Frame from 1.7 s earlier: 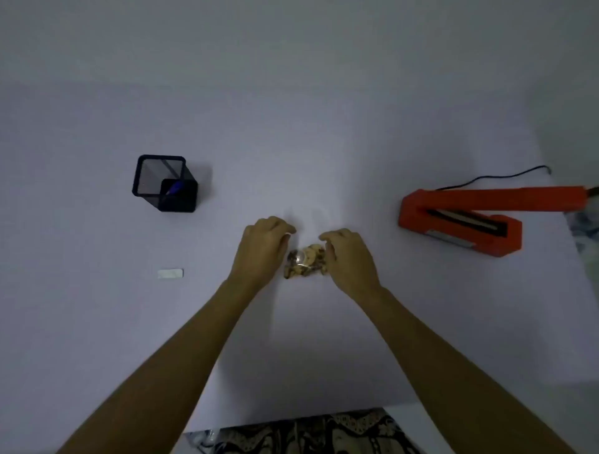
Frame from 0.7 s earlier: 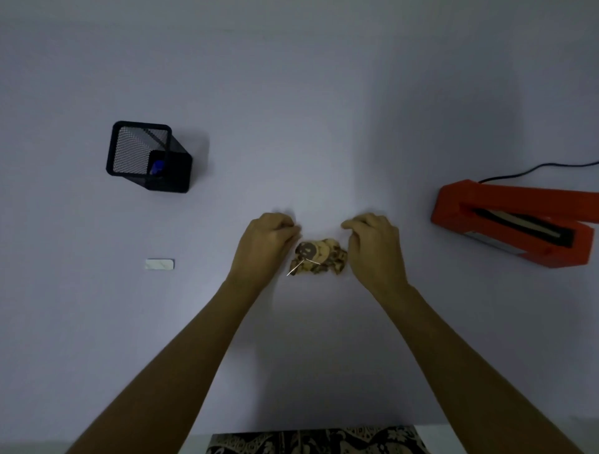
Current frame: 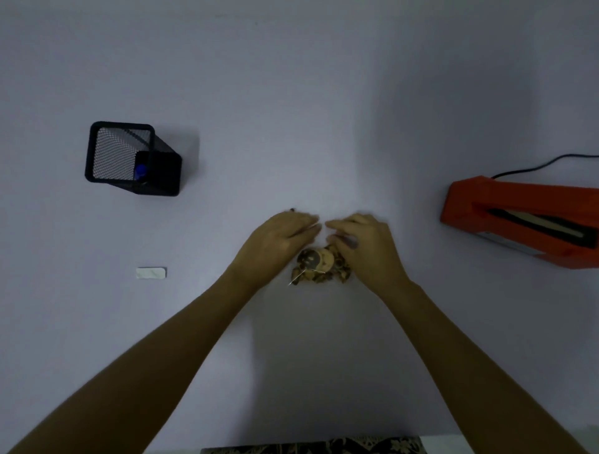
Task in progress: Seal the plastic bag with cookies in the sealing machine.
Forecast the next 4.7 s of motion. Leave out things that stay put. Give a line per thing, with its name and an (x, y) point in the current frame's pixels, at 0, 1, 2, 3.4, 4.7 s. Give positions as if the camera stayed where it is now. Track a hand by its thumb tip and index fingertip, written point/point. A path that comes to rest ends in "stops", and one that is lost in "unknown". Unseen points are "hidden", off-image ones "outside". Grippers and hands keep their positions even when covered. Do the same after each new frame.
left hand: (305, 239)/(313, 223) (301, 233)/(304, 203) (319, 223)/(327, 203) (302, 238)/(303, 193) (310, 217)/(275, 205)
right hand: (331, 238)/(329, 224) (356, 222)/(352, 193) (350, 258)/(343, 220) (357, 225)/(333, 198) (343, 229)/(340, 220)

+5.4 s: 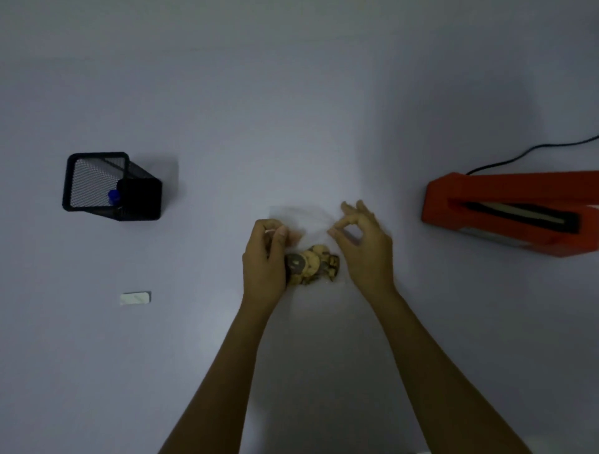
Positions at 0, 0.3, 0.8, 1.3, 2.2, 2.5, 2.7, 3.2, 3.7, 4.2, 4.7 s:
clear plastic bag of cookies: (312, 255) (333, 270) (436, 290) (524, 271) (528, 261) (524, 260) (524, 261) (525, 263) (516, 265) (516, 268) (520, 268)
red heat sealing machine: (513, 210) (513, 210) (513, 210) (513, 210) (513, 210) (513, 210) (513, 210) (513, 210) (541, 204) (508, 212) (502, 213)
left hand: (280, 228)/(286, 233) (303, 239)/(308, 245) (416, 252)/(417, 256) (501, 227)/(506, 245) (519, 225)/(513, 240) (514, 225)/(495, 246) (509, 228)/(507, 245) (507, 229)/(501, 236) (505, 230)/(497, 241) (506, 230)/(496, 243) (501, 235)/(507, 253)
right hand: (330, 232)/(334, 228) (365, 248)/(375, 228) (464, 276)/(456, 272) (567, 243)/(549, 247) (565, 235)/(553, 237) (562, 231)/(551, 236) (564, 230)/(555, 235) outside/(557, 254) outside outside outside

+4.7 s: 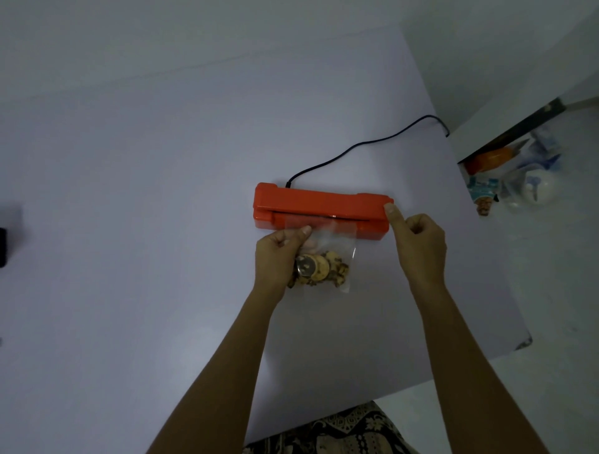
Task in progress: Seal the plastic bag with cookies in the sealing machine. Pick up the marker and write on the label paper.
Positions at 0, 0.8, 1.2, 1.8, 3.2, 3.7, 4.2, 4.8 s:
clear plastic bag of cookies: (321, 258) (322, 254) (322, 254) (322, 254) (327, 249) (315, 262) (234, 275) (172, 316)
red heat sealing machine: (322, 210) (322, 211) (322, 211) (322, 211) (330, 198) stops
left hand: (307, 231)/(308, 247) (311, 250)/(306, 245) (312, 249)/(307, 246) (311, 250)/(306, 246) (276, 221)/(269, 180) (275, 224)/(268, 180) (182, 238)/(211, 240) (154, 297)/(143, 282)
right hand: (390, 205)/(406, 233) (391, 205)/(414, 235) (391, 205)/(416, 234) (390, 205)/(416, 235) (352, 235)/(348, 241) (343, 247)/(338, 257) (275, 250)/(268, 253) (207, 282)/(208, 287)

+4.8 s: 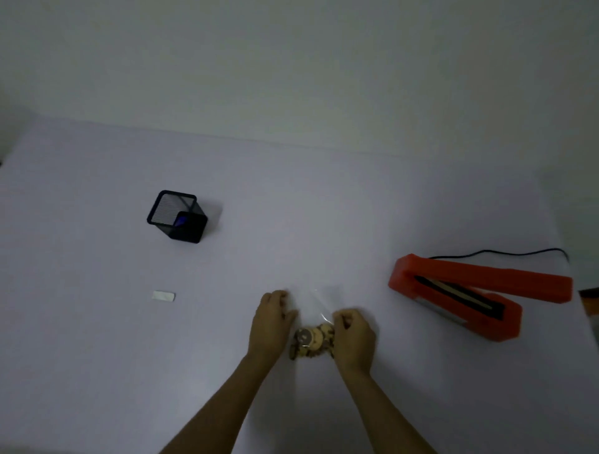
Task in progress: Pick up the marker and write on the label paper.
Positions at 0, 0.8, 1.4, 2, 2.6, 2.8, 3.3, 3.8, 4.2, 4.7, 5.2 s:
clear plastic bag of cookies: (314, 332) (296, 332) stops
blue marker: (181, 222) (181, 222) (175, 220) (74, 119) (25, 94) (92, 87) (168, 199) (190, 239) (171, 320) (174, 328) (170, 320)
small blue marker cap: hidden hidden hidden (31, 133) outside outside (92, 241) (121, 240) stops
left hand: (294, 310)/(287, 295) (261, 293)/(261, 273) (153, 253)/(154, 224) (33, 134)/(50, 128) outside outside (90, 249)/(87, 252) (102, 240)/(103, 243) (112, 276)/(118, 275) (155, 292)/(158, 287) (158, 291)/(160, 291)
right hand: (338, 315)/(337, 320) (281, 291)/(300, 265) (170, 220)/(177, 213) (65, 87)/(77, 93) outside (78, 74)/(55, 92) (142, 190)/(134, 188) (167, 234)/(163, 229) (153, 320)/(170, 305) (159, 330)/(169, 317) (153, 327)/(168, 307)

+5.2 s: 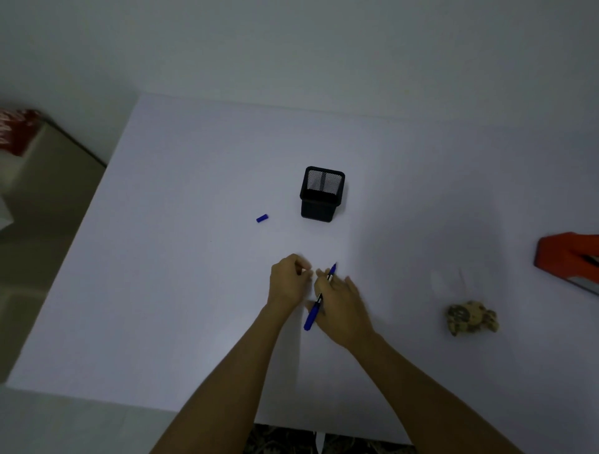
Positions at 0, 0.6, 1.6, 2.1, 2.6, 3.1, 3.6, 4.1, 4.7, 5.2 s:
blue marker: (320, 298) (319, 275) (326, 273) (331, 265) (335, 267) (343, 260) (341, 257) stops
left hand: (306, 269)/(307, 269) (303, 262)/(312, 269) (310, 270)/(311, 265) (312, 282)/(311, 271) (313, 279)/(311, 272) (310, 281)/(312, 272) stops
right hand: (310, 304)/(317, 285) (316, 266)/(316, 284) (321, 269)/(321, 277) (317, 247)/(320, 254) (312, 248)/(319, 266) (317, 248)/(323, 262) stops

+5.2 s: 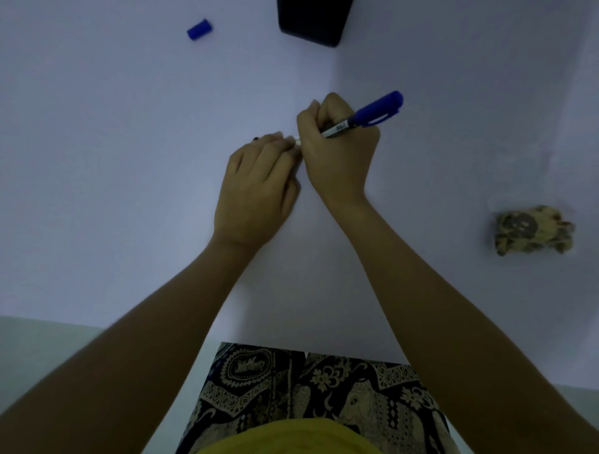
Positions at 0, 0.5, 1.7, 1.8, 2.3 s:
blue marker: (354, 121) (361, 125) (402, 128) (410, 118) (431, 118)
left hand: (287, 166)/(291, 148) (286, 168)/(291, 148) (286, 173)/(291, 151) (287, 172)/(291, 149) (290, 132)/(288, 143)
right hand: (308, 109)/(319, 130) (315, 105)/(323, 132) (375, 80)/(357, 103) (381, 78)/(357, 100) (403, 77)/(369, 108)

